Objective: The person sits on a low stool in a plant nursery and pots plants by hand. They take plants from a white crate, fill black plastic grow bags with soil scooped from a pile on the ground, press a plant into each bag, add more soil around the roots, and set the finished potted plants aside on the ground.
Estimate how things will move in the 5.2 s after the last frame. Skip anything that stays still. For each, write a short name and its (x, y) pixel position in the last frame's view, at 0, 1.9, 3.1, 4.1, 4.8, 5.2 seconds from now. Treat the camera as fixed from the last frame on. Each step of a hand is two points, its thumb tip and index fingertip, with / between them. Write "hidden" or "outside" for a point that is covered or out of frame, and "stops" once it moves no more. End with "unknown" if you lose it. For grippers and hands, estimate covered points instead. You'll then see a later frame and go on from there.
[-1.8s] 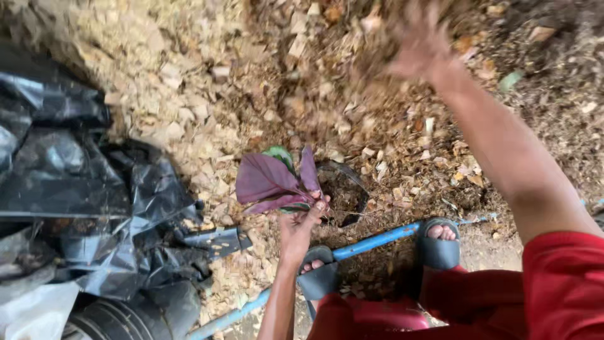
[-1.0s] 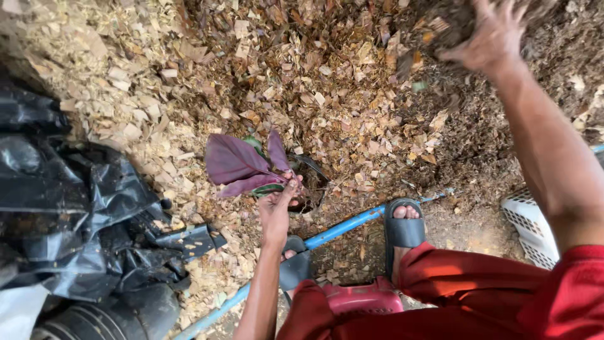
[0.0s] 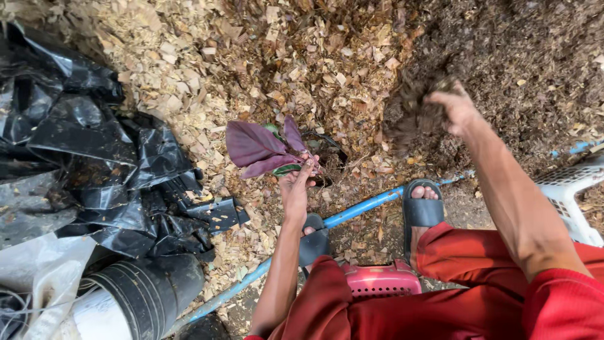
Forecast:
calathea plant with green and purple leaves: (270, 149) (266, 172) (245, 183) (278, 154) (304, 168) (280, 164)
left hand: (308, 163)/(312, 161) (302, 183)/(303, 176) (289, 186)/(286, 177) (313, 175)/(307, 162) (309, 183)/(311, 170) (308, 178)/(294, 165)

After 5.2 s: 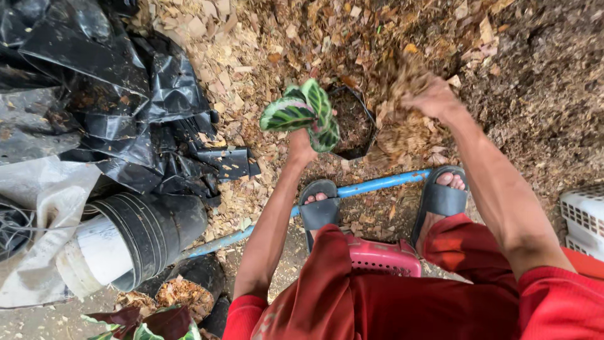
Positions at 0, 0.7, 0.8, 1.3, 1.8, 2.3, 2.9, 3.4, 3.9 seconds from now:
calathea plant with green and purple leaves: (304, 113) (300, 127) (303, 127) (333, 142) (335, 140) (297, 129) (318, 97) (338, 146) (333, 177)
black plastic grow bag: (345, 122) (345, 122) (345, 122) (345, 122) (337, 122) (333, 132) stops
left hand: (331, 135)/(319, 117) (306, 116)/(317, 118) (308, 119)/(319, 119) (334, 138)/(330, 117) (325, 145)/(294, 130) (308, 159)/(291, 137) (335, 135)/(321, 112) (336, 144)/(330, 140) (335, 158)/(331, 149)
right hand: (400, 103)/(414, 78) (357, 144)/(355, 105) (353, 157)/(354, 117) (367, 166)/(351, 142) (361, 111)/(371, 91) (359, 123)/(373, 118) (369, 146)/(371, 103) (382, 111)/(385, 93) (353, 142)/(340, 94)

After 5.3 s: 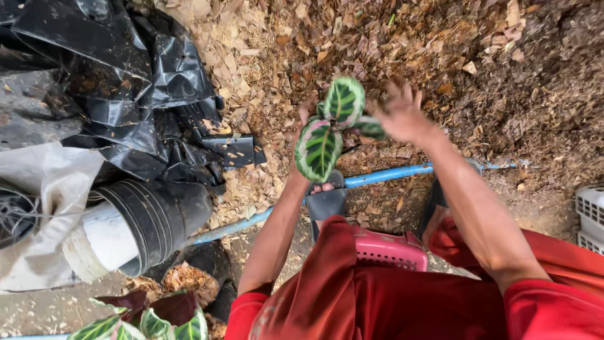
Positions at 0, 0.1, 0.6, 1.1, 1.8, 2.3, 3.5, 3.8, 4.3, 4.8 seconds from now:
calathea plant with green and purple leaves: (335, 125) (340, 124) (335, 122) (323, 94) (331, 107) (337, 125) (340, 133) (340, 135) (337, 158) (337, 147)
left hand: (309, 113)/(332, 105) (328, 138)/(323, 107) (338, 120)/(315, 99) (349, 110)/(339, 103) (332, 113)/(317, 91) (339, 123)/(319, 99) (346, 137)/(325, 90) (347, 144)/(342, 122) (338, 140)/(339, 134) (331, 137)/(334, 127)
right hand: (370, 100)/(373, 115) (372, 69)/(377, 76) (384, 144)/(380, 101) (374, 126)/(388, 89) (351, 184)/(357, 143) (373, 140)/(376, 139) (399, 120)/(391, 78) (381, 106)/(393, 69) (382, 121)/(360, 105) (333, 109)/(331, 102)

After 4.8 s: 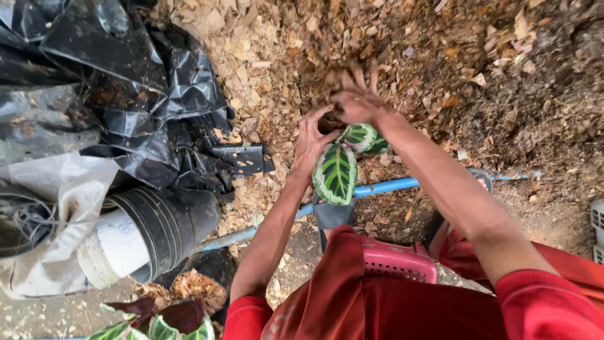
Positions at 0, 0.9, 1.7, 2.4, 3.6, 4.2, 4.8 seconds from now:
calathea plant with green and purple leaves: (345, 156) (346, 137) (354, 142) (337, 140) (336, 125) (344, 117) (335, 118)
black plastic grow bag: (353, 134) (350, 139) (352, 140) (344, 140) (342, 146) (347, 139) (340, 138)
left hand: (339, 145)/(342, 136) (311, 121)/(324, 110) (317, 135)/(317, 139) (341, 127)/(335, 118) (330, 161)/(318, 145) (340, 151)/(341, 150) (299, 134)/(288, 126)
right hand: (342, 118)/(339, 111) (371, 156)/(375, 142) (388, 132)/(396, 109) (349, 82)/(350, 61) (348, 180)/(341, 159) (368, 165)/(348, 152) (374, 140)/(385, 140)

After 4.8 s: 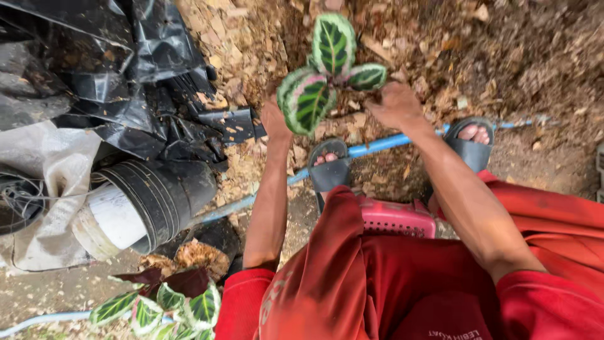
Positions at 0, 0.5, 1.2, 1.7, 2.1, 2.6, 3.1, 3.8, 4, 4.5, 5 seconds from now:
calathea plant with green and purple leaves: (327, 76) (335, 87) (321, 24) (328, 49) (330, 61) (332, 84) (340, 74) (339, 74) (346, 95) (345, 126) (329, 98)
black plastic grow bag: (332, 96) (339, 98) (340, 83) (340, 83) (340, 83) (338, 91) stops
left hand: (290, 95)/(278, 89) (332, 98)/(303, 78) (339, 55)/(291, 35) (343, 65)/(318, 37) (341, 80)/(317, 41) (343, 102)/(310, 53) (327, 107)/(295, 63) (330, 62)/(308, 30) (345, 104)/(339, 77) (342, 115)/(348, 95) (334, 105)/(318, 72)
right hand: (369, 97)/(381, 96) (374, 110)/(420, 62) (366, 87)/(401, 43) (358, 133)/(362, 101) (328, 140)/(326, 112) (382, 86)/(363, 74) (389, 94)/(394, 50) (393, 53)/(396, 26) (362, 47)/outside (359, 81)/(352, 62) (357, 65)/(345, 65)

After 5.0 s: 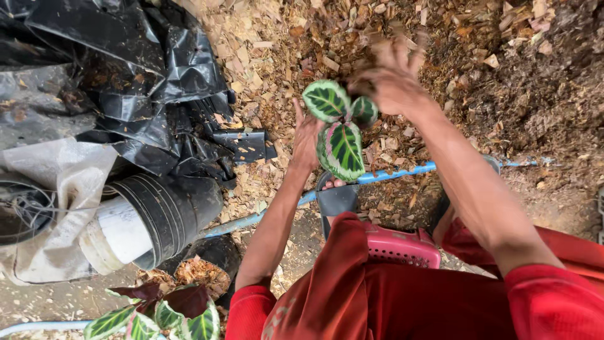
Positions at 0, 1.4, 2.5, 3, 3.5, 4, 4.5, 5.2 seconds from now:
calathea plant with green and purple leaves: (340, 125) (335, 103) (357, 112) (359, 153) (350, 136) (343, 118) (342, 118) (357, 117)
black plastic grow bag: (351, 123) (346, 112) (354, 119) (354, 119) (354, 119) (354, 119) (348, 123) (352, 126)
left hand: (344, 132)/(330, 99) (324, 116)/(302, 100) (361, 131)/(341, 99) (356, 142)/(350, 123) (339, 124)/(336, 110) (347, 121)/(325, 89) (302, 94)/(308, 86) (337, 132)/(319, 116)
right hand: (369, 96)/(357, 94) (393, 96)/(391, 100) (396, 124)/(404, 84) (369, 105)/(350, 71) (331, 100)/(328, 91) (395, 99)/(411, 84) (387, 124)/(391, 102) (394, 134)/(408, 104)

